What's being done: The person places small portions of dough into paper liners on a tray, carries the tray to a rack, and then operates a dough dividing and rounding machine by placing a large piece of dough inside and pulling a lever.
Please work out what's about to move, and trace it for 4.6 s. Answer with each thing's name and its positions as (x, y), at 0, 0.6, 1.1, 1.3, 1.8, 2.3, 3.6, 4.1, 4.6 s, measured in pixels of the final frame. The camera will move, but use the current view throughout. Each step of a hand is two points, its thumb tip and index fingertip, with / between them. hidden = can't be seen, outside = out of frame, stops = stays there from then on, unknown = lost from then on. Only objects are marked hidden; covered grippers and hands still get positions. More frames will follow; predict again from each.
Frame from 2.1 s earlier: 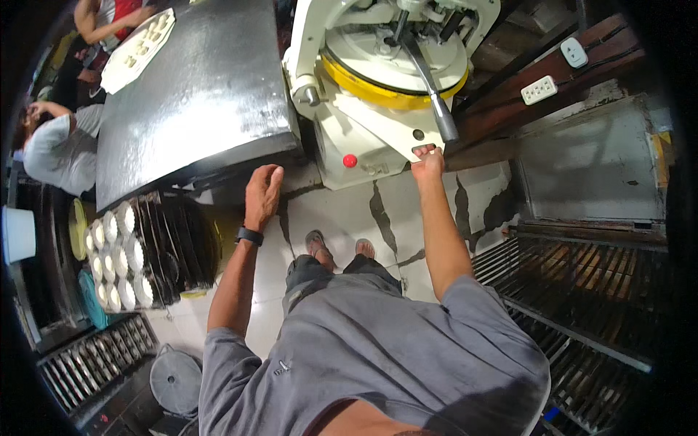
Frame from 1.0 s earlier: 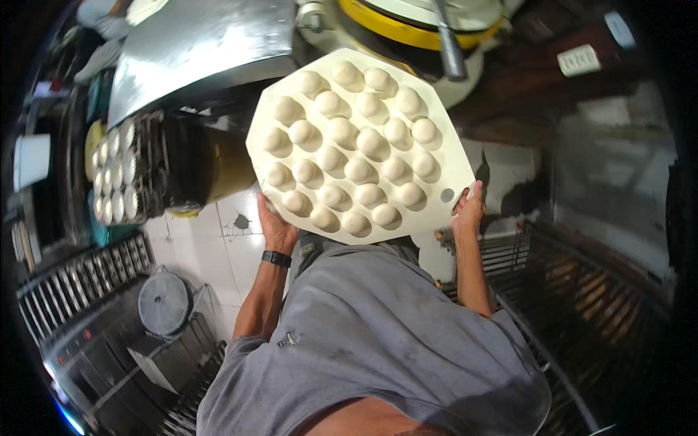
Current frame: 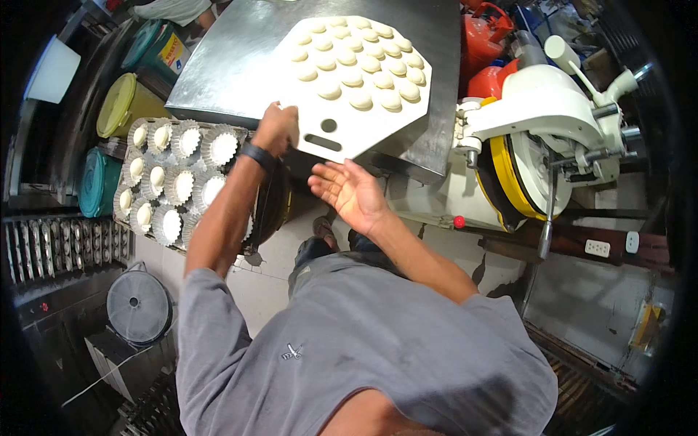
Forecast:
white plastic dough plate: (349, 82) (304, 65) (290, 55) stops
dough ball: hidden (261, 80) (253, 78) (250, 73) (257, 85) (267, 99) (200, 179) (190, 190) (190, 190)
dough ball: hidden (328, 61) (316, 63) (317, 42) (320, 46) (323, 51) (202, 143) stops
dough ball: hidden (302, 86) (302, 86) (302, 86) (304, 77) (264, 69) (228, 193) stops
dough ball: hidden hidden (299, 48) (299, 48) (309, 60) (299, 47) (231, 148) stops
dough ball: hidden hidden hidden hidden hidden hidden hidden (305, 56) (279, 37)
left hand: (296, 108)/(299, 110) (218, 62)/(215, 64) (260, 70)/(246, 73) (256, 54)/(250, 58) (306, 71)/(300, 61) (253, 66)/(251, 66) (190, 179)/(184, 169) (241, 101)/(232, 91) (273, 76)/(260, 68)
right hand: (345, 160)/(326, 161) (391, 83)/(385, 82) (313, 67)/(317, 58) (308, 32)/(306, 39) (303, 52)/(306, 46) (301, 39)/(299, 42) (200, 139)/(191, 136) (281, 44)/(284, 35) (250, 40)/(253, 31)

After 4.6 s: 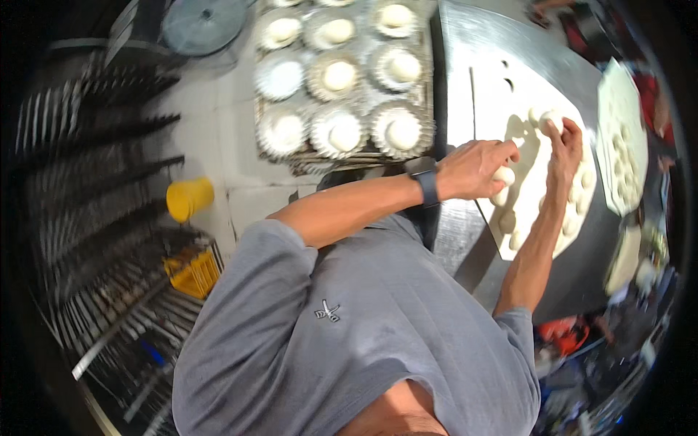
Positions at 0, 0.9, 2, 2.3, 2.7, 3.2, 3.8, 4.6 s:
baking tray of fluted molds: (340, 76) (340, 76) (311, 58) (297, 48) (263, 46) (258, 57) (292, 50) (330, 89)
dough ball: (339, 75) (339, 75) (339, 75) (331, 67) (303, 58) (290, 56) (316, 34) (331, 61)
dough ball: (404, 68) (404, 68) (404, 68) (401, 57) (360, 27) (334, 4) outside outside
dough ball: (345, 135) (345, 135) (345, 135) (337, 135) (336, 121) (360, 102) (402, 82) (452, 129)
dough ball: (402, 132) (402, 132) (402, 132) (390, 122) (374, 94) (401, 65) (436, 53) (502, 113)
dough ball: (503, 177) (310, 131) (310, 131) (310, 123) (295, 118) (302, 117) (342, 88) (365, 114)
dough ball: (551, 122) (314, 78) (314, 78) (320, 64) (275, 60) (247, 78) (270, 49) (268, 68)
left hand: (501, 182)/(511, 160) (261, 129)/(254, 114) (246, 130)/(247, 117) (233, 119)/(238, 116) (227, 144)/(235, 139) (262, 169)/(265, 165) (319, 165)/(315, 157) (354, 231)/(341, 211)
right hand: (547, 121)/(559, 118) (374, 62)/(391, 45) (437, 85)/(427, 80) (450, 76)/(421, 75) (419, 34)/(388, 43) outside/(372, 4) outside outside

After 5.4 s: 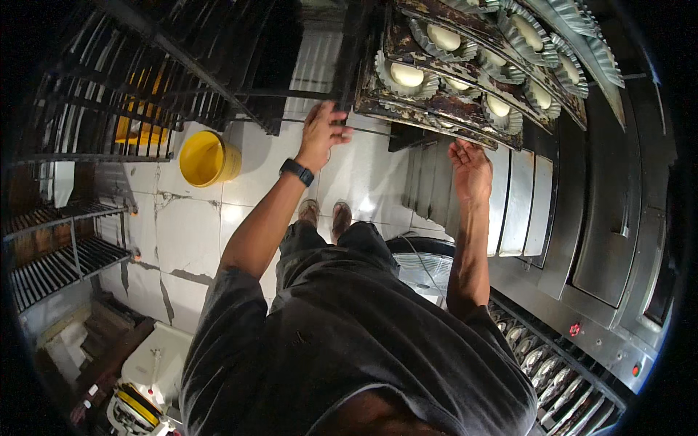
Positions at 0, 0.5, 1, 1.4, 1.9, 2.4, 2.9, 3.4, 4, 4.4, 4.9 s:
left hand: (327, 105)/(334, 107) (293, 263)/(292, 265) (242, 333)/(250, 330) (199, 366)/(200, 361) outside outside outside outside outside outside outside
right hand: (472, 146)/(465, 142) (453, 137)/(448, 130) (265, 259)/(265, 251) (185, 267)/(186, 263) (119, 396)/(118, 394) outside outside outside outside outside outside

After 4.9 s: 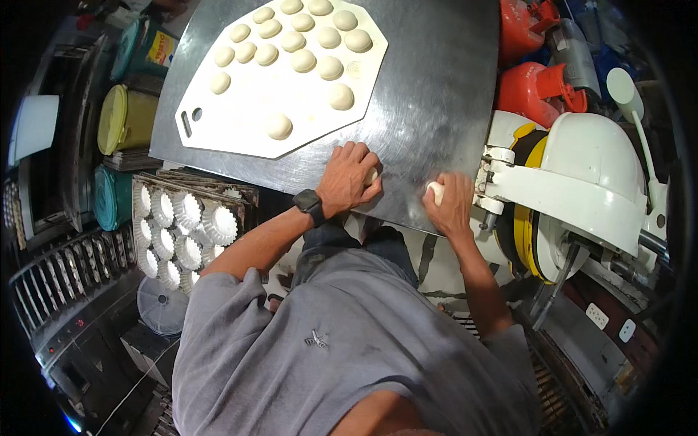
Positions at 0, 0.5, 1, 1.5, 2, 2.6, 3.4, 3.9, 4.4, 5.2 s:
dough ball: (435, 193) (432, 171) hidden hidden hidden hidden hidden (431, 182) (421, 187) hidden
dough ball: (372, 174) hidden hidden hidden hidden hidden (361, 177) (361, 177) (340, 210) (182, 220)
dough ball: hidden hidden hidden hidden hidden hidden hidden hidden (329, 109) (303, 118)
left hand: (380, 171)/(378, 159) (375, 162)/(373, 152) (379, 157)/(379, 145) (378, 161)/(380, 152) (368, 158)/(368, 150) (385, 155)/(384, 150) (386, 139)/(380, 123) (387, 137)/(379, 122) (347, 213)/(334, 196) (214, 183)/(198, 172)
right hand: (432, 183)/(439, 175) (431, 165)/(433, 162) (430, 161)/(430, 154) (433, 161)/(431, 154) (429, 169)/(428, 164) (424, 154)/(426, 152) (413, 143)/(422, 140) (438, 144)/(436, 138) (417, 189)/(410, 173) (298, 117)/(293, 99)

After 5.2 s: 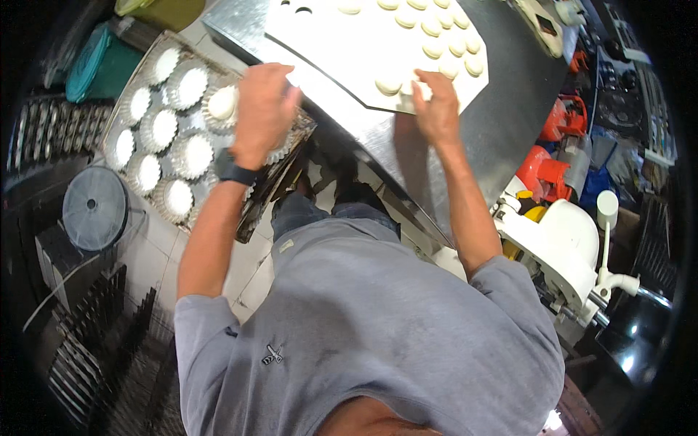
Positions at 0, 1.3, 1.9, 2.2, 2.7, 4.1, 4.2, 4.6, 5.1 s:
dough ball: (388, 83) (381, 86) (188, 81) (189, 75) stops
dough ball: hidden hidden (426, 50) (186, 47) hidden (173, 45) stops
dough ball: (420, 93) hidden hidden (201, 34) (137, 82) (143, 88) stops
dough ball: hidden (342, 2) (342, 2) (342, 2) (342, 2) outside outside (398, 27) (218, 204)
dough ball: hidden hidden hidden hidden hidden outside outside outside (236, 175)
left hand: (299, 88)/(294, 67) (393, 84)/(379, 72) (190, 78)/(181, 70) (189, 89)/(178, 76) (155, 182)/(142, 175) outside outside (404, 34)/(391, 22) (225, 205)/(211, 196)
right hand: (412, 88)/(417, 74) (457, 65)/(453, 67) (418, 47)/(431, 45) (193, 50)/(206, 30) (139, 87)/(136, 82) (417, 0)/(425, 3) (410, 3)/(418, 0) outside (251, 168)/(242, 154)

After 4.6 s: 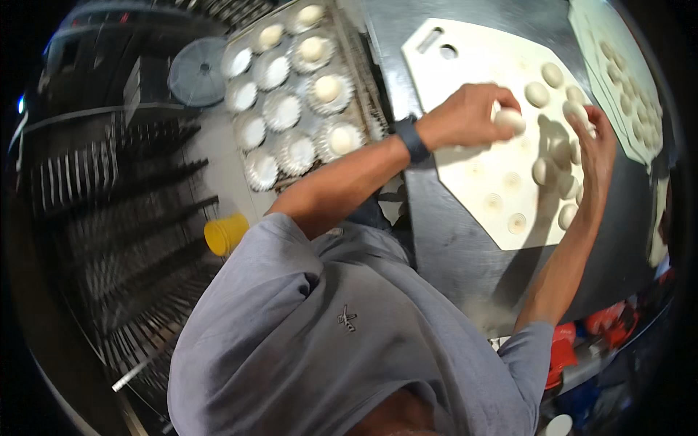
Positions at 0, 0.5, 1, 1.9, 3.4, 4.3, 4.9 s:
dough ball: (509, 122) (271, 169) (258, 168) (258, 168) (258, 168) (258, 168) (264, 167)
dough ball: (575, 113) (292, 161) (285, 156) (285, 156) (285, 156) (285, 156) (293, 155)
dough ball: hidden hidden hidden (582, 101) (260, 71) (256, 74) (274, 68)
left hand: (510, 133)/(508, 111) (276, 172)/(271, 158) (251, 145)/(250, 126) (420, 112)/(428, 89) (250, 92)/(248, 75) (250, 105)/(237, 85) (241, 135)/(245, 135)
right hand: (569, 112)/(575, 107) (309, 162)/(310, 146) (288, 121)/(294, 100) (581, 101)/(587, 97) (283, 64)/(290, 51) (328, 44)/(335, 31) (379, 109)/(400, 119)

